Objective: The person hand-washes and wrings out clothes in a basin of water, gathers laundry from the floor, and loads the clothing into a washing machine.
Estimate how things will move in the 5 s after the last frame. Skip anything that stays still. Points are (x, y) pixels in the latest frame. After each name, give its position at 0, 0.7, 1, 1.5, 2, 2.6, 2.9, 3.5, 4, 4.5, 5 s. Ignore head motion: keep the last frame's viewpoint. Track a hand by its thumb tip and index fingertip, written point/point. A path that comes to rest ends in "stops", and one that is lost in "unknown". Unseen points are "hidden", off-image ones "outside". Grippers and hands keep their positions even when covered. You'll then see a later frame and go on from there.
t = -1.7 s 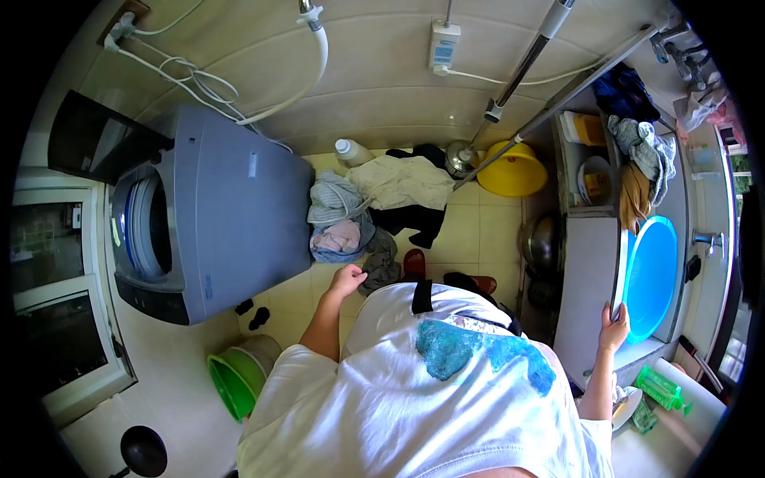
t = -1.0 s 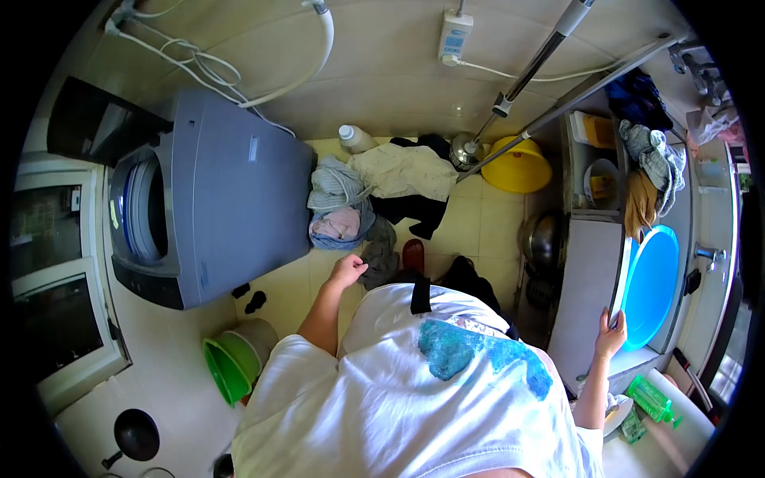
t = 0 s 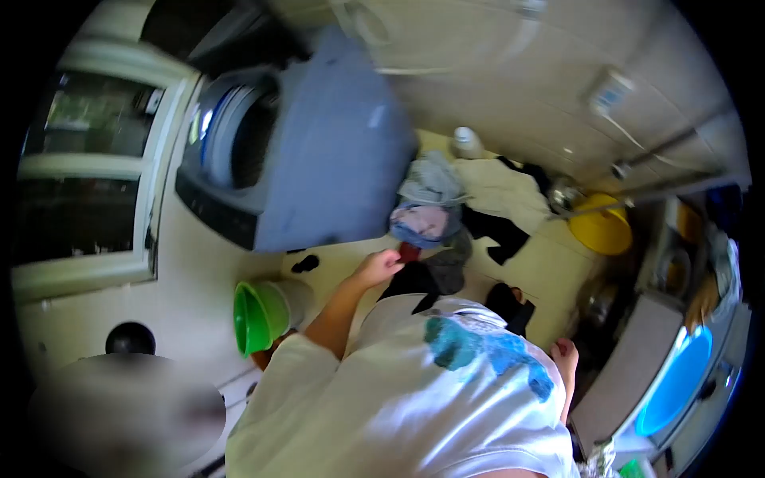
bundle of blue plaid, pink and striped clothes: (427, 203) (427, 203) (427, 203) (427, 203) (427, 203) (427, 203) (429, 204) (413, 205) (438, 286) (450, 271) (439, 278)
gray garment: (449, 263) (449, 263) (449, 263) (449, 263) (449, 263) (449, 263) (449, 263) (449, 263) (449, 263) (466, 235) hidden
left hand: (400, 266)/(396, 259) (304, 290)/(302, 292) (319, 265)/(318, 267) (301, 262)/(301, 264) (334, 279)/(335, 277) (433, 216)/(439, 203) (428, 244)/(439, 223) (393, 214)/(396, 210) (411, 291)/(417, 294) (457, 249)/(462, 247) (424, 279)/(432, 269)
right hand: (553, 345)/(557, 342) (435, 368)/(438, 367) (411, 391)/(414, 390) (387, 397)/(389, 397) (442, 336)/(447, 338) (411, 327)/(433, 326) (418, 322)/(438, 322) (415, 318)/(435, 317) (409, 320)/(429, 319) (428, 321)/(446, 324) (425, 323)/(444, 326)

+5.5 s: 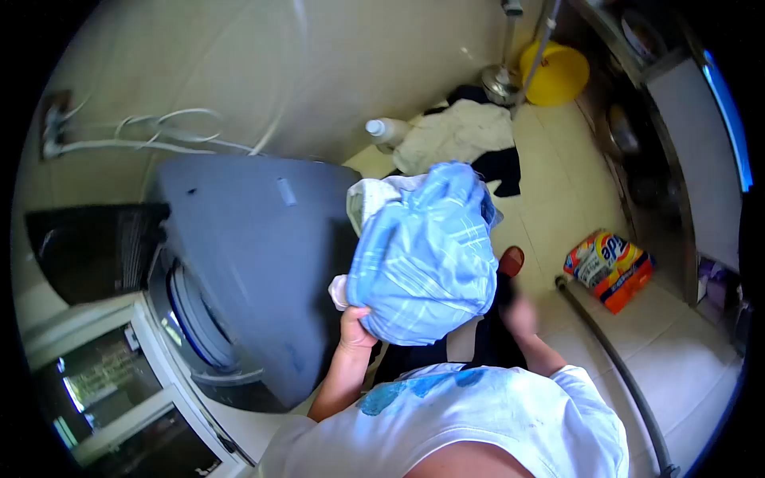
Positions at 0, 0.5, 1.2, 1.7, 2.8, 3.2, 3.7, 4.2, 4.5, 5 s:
bundle of blue plaid, pink and striped clothes: (423, 253) (414, 288) (215, 342) (234, 314) (204, 305) (251, 281) (236, 292) (225, 272) (231, 291) hidden
gray garment: hidden hidden hidden hidden (235, 353) (272, 334) (255, 343) (257, 301) (276, 261) (239, 291)
left hand: (365, 309)/(372, 281) (275, 406)/(319, 356) (160, 411)/(162, 376) (168, 376)/(175, 357) (135, 368)/(138, 355) (237, 338)/(212, 319) (233, 353)/(204, 326) (174, 331)/(177, 328) (183, 335)/(186, 329) (169, 335)/(180, 331)
right hand: (499, 311)/(515, 297) (381, 267)/(394, 211) (188, 344)/(174, 294) (281, 214)/(278, 192) (236, 330)/(238, 310) (308, 338)/(311, 323) (323, 335)/(332, 323) (458, 315)/(464, 308) (546, 332)/(549, 332) (568, 301)/(568, 300)

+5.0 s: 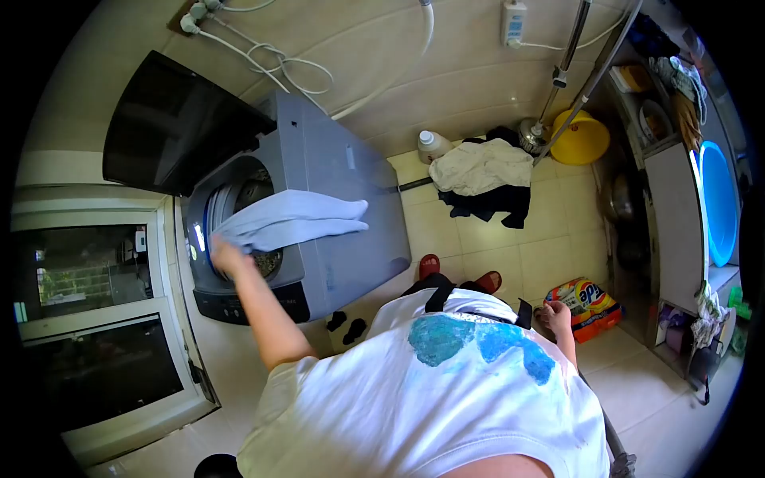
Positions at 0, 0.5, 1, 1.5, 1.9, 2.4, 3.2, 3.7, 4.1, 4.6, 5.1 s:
gray garment: (287, 220) (313, 196) (313, 196) (313, 196) (313, 196) (313, 196) (313, 196) (313, 196) hidden hidden hidden
white patterned garment: (480, 166) (480, 166) (480, 166) (480, 166) (480, 166) (486, 169) (487, 203) (482, 176) (493, 160) (497, 123) (555, 165)
left hand: (213, 231)/(221, 233) (323, 173)/(305, 158) (460, 193)/(459, 187) (480, 191)/(477, 187) (489, 194)/(484, 188) (483, 202)/(476, 191) (466, 174)/(467, 181) (477, 161)/(481, 172) (448, 115)/(462, 122) (489, 87)/(512, 105) (528, 115)/(518, 91)
right hand: (544, 305)/(544, 305) (536, 299)/(536, 299) (523, 265)/(529, 268) (497, 270)/(518, 263) (505, 266)/(524, 262) (510, 274)/(528, 269) (513, 268)/(523, 268) (494, 188)/(489, 181) (529, 201)/(531, 198) (525, 170)/(538, 158) (602, 161)/(596, 149)

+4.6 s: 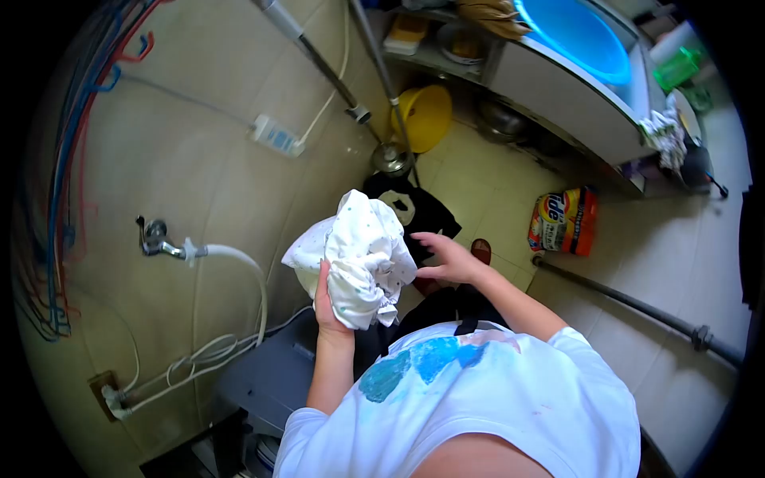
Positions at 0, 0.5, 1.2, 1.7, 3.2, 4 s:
white patterned garment: (359, 259) (435, 242) (401, 243) (402, 221) (362, 280) (409, 211)
left hand: (320, 260)/(352, 242) (372, 254)/(342, 221) (331, 239)/(361, 222) (265, 254)/(284, 233) (334, 282)/(354, 266) (400, 264)/(383, 259)
right hand: (418, 269)/(416, 241) (470, 212)/(453, 203) (473, 195)/(468, 190) (563, 156)/(547, 156) (446, 282)/(450, 240) (481, 279)/(496, 261)

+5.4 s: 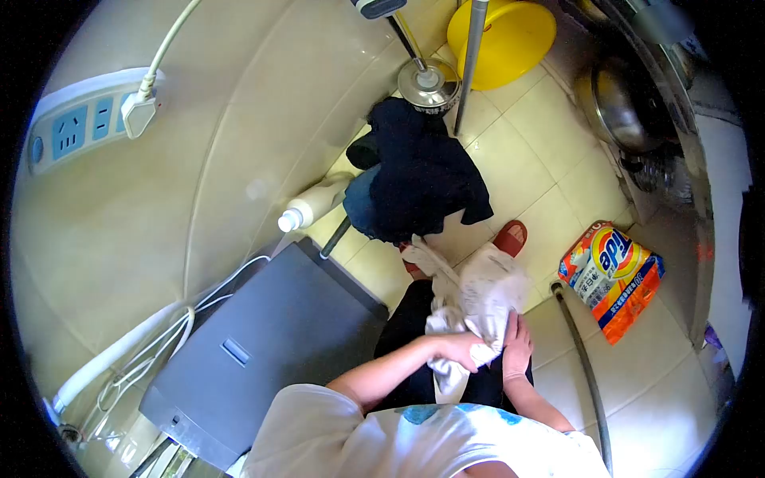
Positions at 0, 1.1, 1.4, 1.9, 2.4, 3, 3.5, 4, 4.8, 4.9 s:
white patterned garment: (476, 308) (488, 315) (478, 337) (490, 330) (487, 316) (490, 314) (486, 320) (517, 336) hidden hidden
dark navy garment: (436, 177) (452, 210) (491, 261) (484, 254) (501, 252) (504, 248) (509, 254) (541, 278) hidden hidden
bundle of blue and black clothes: (371, 179) (371, 179) (371, 179) (371, 179) (371, 179) (423, 179) (417, 276) (359, 463) hidden hidden
left hand: (471, 371)/(483, 353) (474, 273)/(470, 271) (491, 333)/(490, 329) (501, 322)/(494, 324) (477, 208)/(478, 178) (420, 250)/(411, 233) (388, 337)/(369, 310) (290, 449)/(281, 419) outside/(256, 474) outside
right hand: (500, 339)/(518, 315) (500, 349)/(510, 329) (486, 357)/(494, 329) (496, 333)/(526, 308) (499, 333)/(507, 323) (503, 333)/(511, 319) (503, 337)/(511, 323) (515, 357)/(531, 338) unknown

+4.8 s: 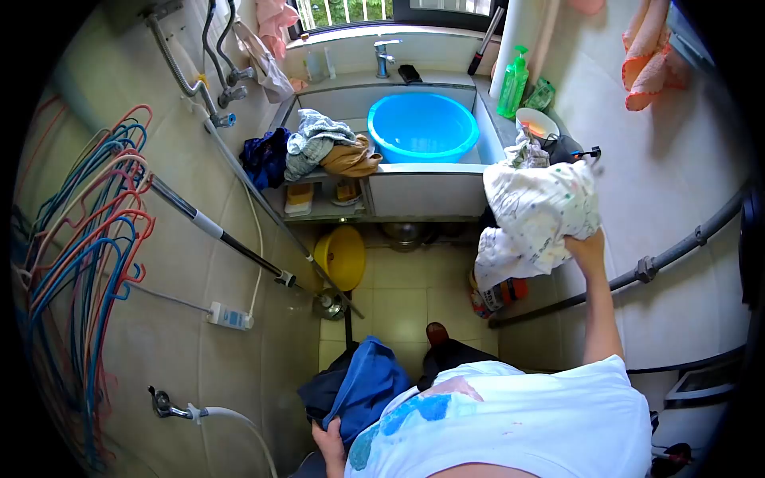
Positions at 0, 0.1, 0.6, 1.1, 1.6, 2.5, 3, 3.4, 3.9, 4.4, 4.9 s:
white patterned garment: (538, 215) (546, 203) (519, 115) (428, 2) (345, 3) (311, 117) (308, 120) (308, 120) (308, 120) hidden hidden
dark navy garment: (486, 223) (494, 213) (458, 162) (458, 71) (374, 49) (328, 106) (328, 106) (328, 106) hidden hidden hidden
bundle of blue and black clothes: (355, 386) (353, 383) (344, 343) (349, 346) (350, 319) (354, 280) (345, 289) (328, 326) (446, 414) outside outside
left hand: (337, 418)/(324, 407) (336, 417)/(321, 404) (319, 385)/(301, 385) (339, 395)/(328, 396) (360, 374)/(346, 392) (374, 345)/(358, 363) (365, 355)/(351, 373) (371, 403)/(357, 413) (469, 396)/(450, 421) (561, 424)/(542, 443) outside
right hand: (565, 234)/(569, 214) (571, 222)/(574, 202) (552, 118)/(545, 104) outside outside (315, 119)/(317, 117) (320, 115)/(317, 108) (317, 78)/(311, 78) (383, 381)/(411, 392) (431, 452)/(436, 454) outside

